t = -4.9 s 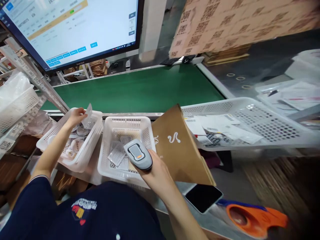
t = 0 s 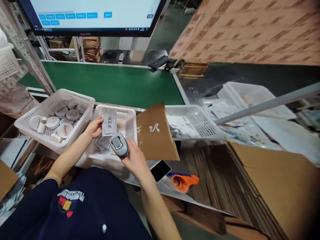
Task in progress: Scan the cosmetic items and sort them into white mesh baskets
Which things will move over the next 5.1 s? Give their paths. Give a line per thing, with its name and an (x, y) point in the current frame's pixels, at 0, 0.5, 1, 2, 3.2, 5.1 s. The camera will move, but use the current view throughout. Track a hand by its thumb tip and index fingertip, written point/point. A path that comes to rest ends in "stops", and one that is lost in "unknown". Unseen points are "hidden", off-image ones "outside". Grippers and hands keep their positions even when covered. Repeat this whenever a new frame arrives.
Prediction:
gray handheld barcode scanner: (118, 145) (123, 142) (113, 154) (125, 146) (122, 152) hidden
flat packet with white printed label: (109, 122) (101, 130) (103, 132) (108, 143) stops
round white cosmetic jar: hidden hidden hidden (82, 113) hidden (111, 131)
left hand: (106, 119)/(107, 116) (108, 126)/(112, 128) (110, 129)/(113, 130) (71, 118)/(78, 116) (103, 151)/(105, 140) (111, 145)/(108, 122)
right hand: (121, 152)/(119, 143) (118, 148)/(121, 142) (120, 162)/(109, 149) (123, 151)/(121, 146) (123, 158)/(123, 153) unknown

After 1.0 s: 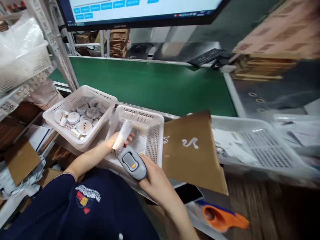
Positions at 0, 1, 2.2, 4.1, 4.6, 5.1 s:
gray handheld barcode scanner: (132, 163) (148, 159) (140, 161) hidden hidden hidden
flat packet with white printed label: (122, 136) (130, 152) stops
round white cosmetic jar: hidden (103, 114) hidden (134, 138) stops
left hand: (129, 134)/(133, 135) (91, 118)/(98, 116) (118, 155)/(121, 144) (130, 152)/(129, 126) (93, 128)/(100, 119) (98, 115)/(95, 107)
right hand: (139, 175)/(128, 156) (146, 164)/(143, 157) (141, 168)/(142, 162) unknown

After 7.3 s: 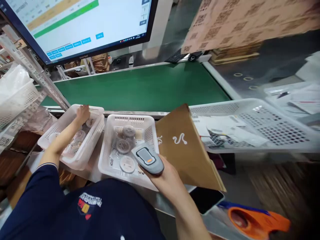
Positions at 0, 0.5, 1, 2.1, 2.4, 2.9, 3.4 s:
gray handheld barcode scanner: (147, 159) (130, 154) (138, 160) (134, 158) (134, 159) (127, 151) (136, 156)
round white cosmetic jar: hidden (106, 120) (122, 132) (122, 132) (122, 132) hidden hidden
left hand: (89, 113)/(90, 111) (105, 119)/(102, 117) (84, 115)/(79, 112) (93, 118)/(93, 109) (94, 125)/(93, 119) (110, 112)/(118, 119) (91, 123)/(91, 118)
right hand: (141, 164)/(143, 159) (134, 163)/(129, 146) (142, 169)/(135, 151) (140, 167)/(134, 149) (140, 168)/(132, 150) (132, 161)/(131, 139) (140, 167)/(135, 147)

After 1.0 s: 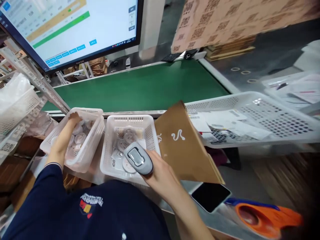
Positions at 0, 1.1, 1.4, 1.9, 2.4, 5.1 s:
gray handheld barcode scanner: (138, 159) (135, 158) (134, 159) (127, 150) (135, 156) (133, 153)
round white cosmetic jar: hidden hidden hidden (109, 121) hidden (118, 130)
left hand: (84, 118)/(79, 116) (93, 121)/(92, 112) (94, 127)/(93, 122) (108, 114)/(116, 120) (92, 125)/(91, 121) unknown
right hand: (142, 167)/(135, 150) (141, 166)/(134, 148) (141, 167)/(132, 150) (132, 160)/(130, 138) (140, 166)/(135, 147) (135, 164)/(131, 144)

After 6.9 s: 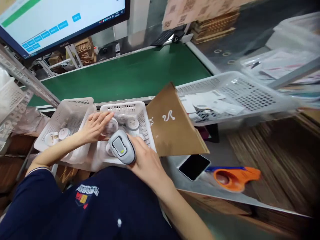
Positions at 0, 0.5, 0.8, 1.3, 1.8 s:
round white cosmetic jar: (110, 125) (111, 134) stops
left hand: (109, 135)/(112, 113) (64, 141)/(67, 129) (78, 129)/(81, 113) (81, 125)/(80, 106) (63, 125)/(58, 117)
right hand: (128, 156)/(123, 134) (124, 155)/(115, 137) (123, 155)/(115, 136) (131, 158)/(122, 136) (124, 155)/(115, 136)

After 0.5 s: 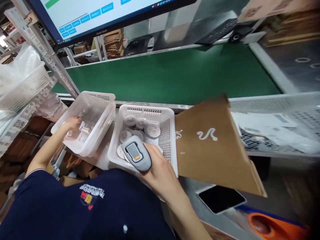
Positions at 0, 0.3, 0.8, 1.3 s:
gray handheld barcode scanner: (136, 153) (136, 154) (144, 158) (138, 156)
left hand: (78, 131)/(82, 120) (94, 124)/(100, 107) (99, 120)/(101, 100) (80, 116)/(76, 108)
right hand: (141, 162)/(135, 141) (140, 163)/(135, 141) (149, 168)/(144, 143) (141, 163)/(135, 140)

